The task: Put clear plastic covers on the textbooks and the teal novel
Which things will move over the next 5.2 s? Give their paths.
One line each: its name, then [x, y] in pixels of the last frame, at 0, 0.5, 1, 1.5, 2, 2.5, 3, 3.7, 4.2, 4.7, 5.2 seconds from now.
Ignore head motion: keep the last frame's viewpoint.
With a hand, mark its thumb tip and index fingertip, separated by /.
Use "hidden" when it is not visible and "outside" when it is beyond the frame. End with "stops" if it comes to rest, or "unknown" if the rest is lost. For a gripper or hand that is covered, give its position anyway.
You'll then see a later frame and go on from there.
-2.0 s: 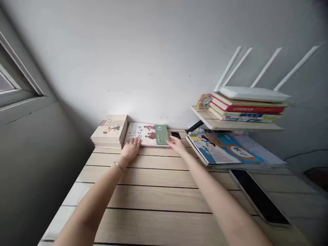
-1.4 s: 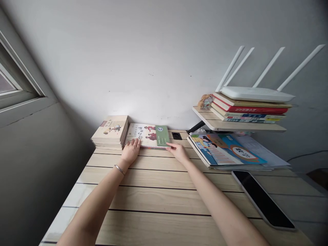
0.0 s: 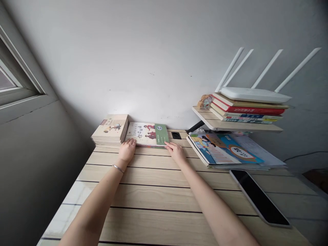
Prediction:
blue math textbook: [224, 148] [224, 148] [224, 148] [224, 148] [224, 148] [224, 148] [224, 148] [226, 147] [226, 148] [227, 147] [169, 203]
left hand: [133, 145]/[136, 141] [133, 145]/[136, 141] [132, 147]/[137, 141] [133, 144]/[137, 142] [133, 145]/[137, 140] [149, 176]/[150, 164] [146, 172]/[149, 165] [145, 171]/[149, 166] [145, 172]/[148, 167] [145, 171]/[149, 167] [142, 165]/[146, 166]
right hand: [166, 146]/[163, 143] [167, 145]/[164, 142] [165, 147]/[161, 143] [164, 147]/[160, 144] [164, 146]/[160, 144] [164, 169]/[159, 162] [193, 160]/[186, 157] [206, 157]/[204, 151] [206, 158]/[201, 150] [219, 153]/[210, 149] outside/[177, 239]

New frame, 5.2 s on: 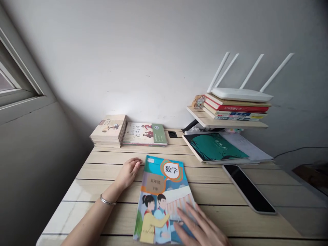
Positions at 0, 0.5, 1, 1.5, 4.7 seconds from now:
blue math textbook: [165, 197] [160, 196] [160, 195] [165, 188] [169, 192]
clear plastic book cover: [301, 200] [301, 200] [301, 200] [301, 200] [183, 164]
left hand: [139, 162]/[143, 164] [140, 168]/[142, 161] [142, 170]/[141, 159] [144, 172]/[143, 160] [141, 160]/[144, 156]
right hand: [188, 239]/[172, 228] [190, 245]/[174, 221] [172, 171]/[172, 169] [178, 164]/[179, 168] [196, 152]/[195, 153]

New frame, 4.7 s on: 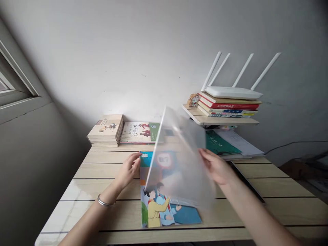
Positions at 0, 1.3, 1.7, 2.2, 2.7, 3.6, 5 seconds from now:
clear plastic book cover: [179, 161] [159, 164] [158, 164] [159, 161] [149, 167] [133, 177] [130, 178]
clear plastic book cover: [182, 163] [164, 160] [166, 163] [168, 159] [178, 157] [217, 145] [208, 145]
left hand: [139, 158]/[141, 155] [164, 189]/[164, 168] [166, 192]/[165, 170] [142, 168]/[142, 171] unknown
right hand: [192, 148]/[192, 149] [174, 145]/[172, 149] [170, 150]/[172, 149] [173, 148]/[176, 148] [193, 144]/[198, 146] [226, 150]/[230, 150] [179, 128]/[184, 131]

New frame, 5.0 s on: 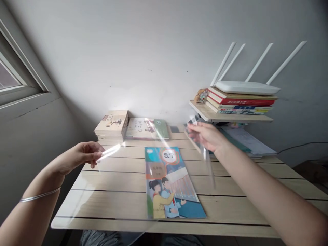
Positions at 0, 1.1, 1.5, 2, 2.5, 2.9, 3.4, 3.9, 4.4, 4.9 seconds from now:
blue math textbook: [169, 180] [169, 180] [168, 181] [190, 181] [241, 165] [188, 183] [185, 179] stops
clear plastic book cover: [138, 171] [128, 192] [126, 191] [128, 193] [148, 187] [140, 190] [138, 190] [136, 190] [134, 187] [133, 188]
left hand: [102, 155]/[101, 156] [161, 211]/[166, 190] [155, 208]/[163, 190] [156, 211]/[164, 193] [193, 227]/[186, 196] [160, 215]/[160, 194] [164, 219]/[160, 194] [158, 212]/[159, 192] [153, 214]/[158, 191] [152, 213]/[159, 194]
right hand: [185, 124]/[191, 127] [185, 164]/[183, 163] [178, 167]/[180, 165] [193, 161]/[193, 157] [254, 142]/[252, 140] [195, 165]/[195, 163] [192, 163]/[191, 162] [190, 162]/[188, 162] [190, 164]/[189, 164] [190, 165]/[189, 165]

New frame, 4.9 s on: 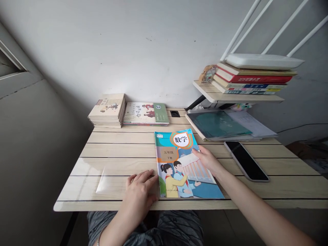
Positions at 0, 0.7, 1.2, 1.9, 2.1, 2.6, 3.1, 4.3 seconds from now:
blue math textbook: [182, 163] [182, 163] [183, 163] [181, 164] [181, 165] [181, 165] [182, 165] [154, 168]
clear plastic book cover: [132, 172] [132, 172] [132, 172] [131, 173] [131, 174] [127, 175] [126, 175] [147, 129]
left hand: [151, 193]/[158, 177] [157, 193]/[160, 177] [156, 193]/[161, 178] [161, 192]/[161, 179] [131, 176]/[135, 168] [115, 176]/[108, 167] [112, 175]/[105, 170] [131, 117]/[134, 113]
right hand: [190, 149]/[189, 148] [189, 148]/[187, 147] [190, 148]/[188, 148] [162, 143]/[162, 133] [162, 143]/[164, 135] [162, 143]/[167, 135] [162, 143]/[166, 134] [170, 150]/[177, 155]

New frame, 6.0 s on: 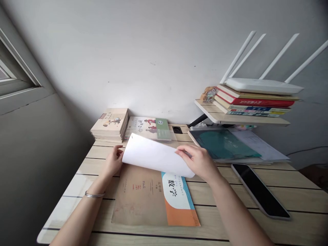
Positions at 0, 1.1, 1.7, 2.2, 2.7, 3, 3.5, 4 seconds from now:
clear plastic book cover: [154, 140] [153, 136] [153, 132] [153, 132] [156, 130] stops
left hand: [125, 152]/[123, 148] [130, 149]/[123, 145] [130, 147]/[127, 142] [129, 151]/[129, 144] [131, 146]/[128, 146] [130, 143]/[126, 141] [128, 139]/[125, 146] [130, 141]/[126, 145]
right hand: [178, 151]/[176, 154] [174, 148]/[177, 153] [174, 146]/[176, 147] [173, 144]/[174, 146] [176, 143]/[178, 147] [180, 143]/[181, 147] stops

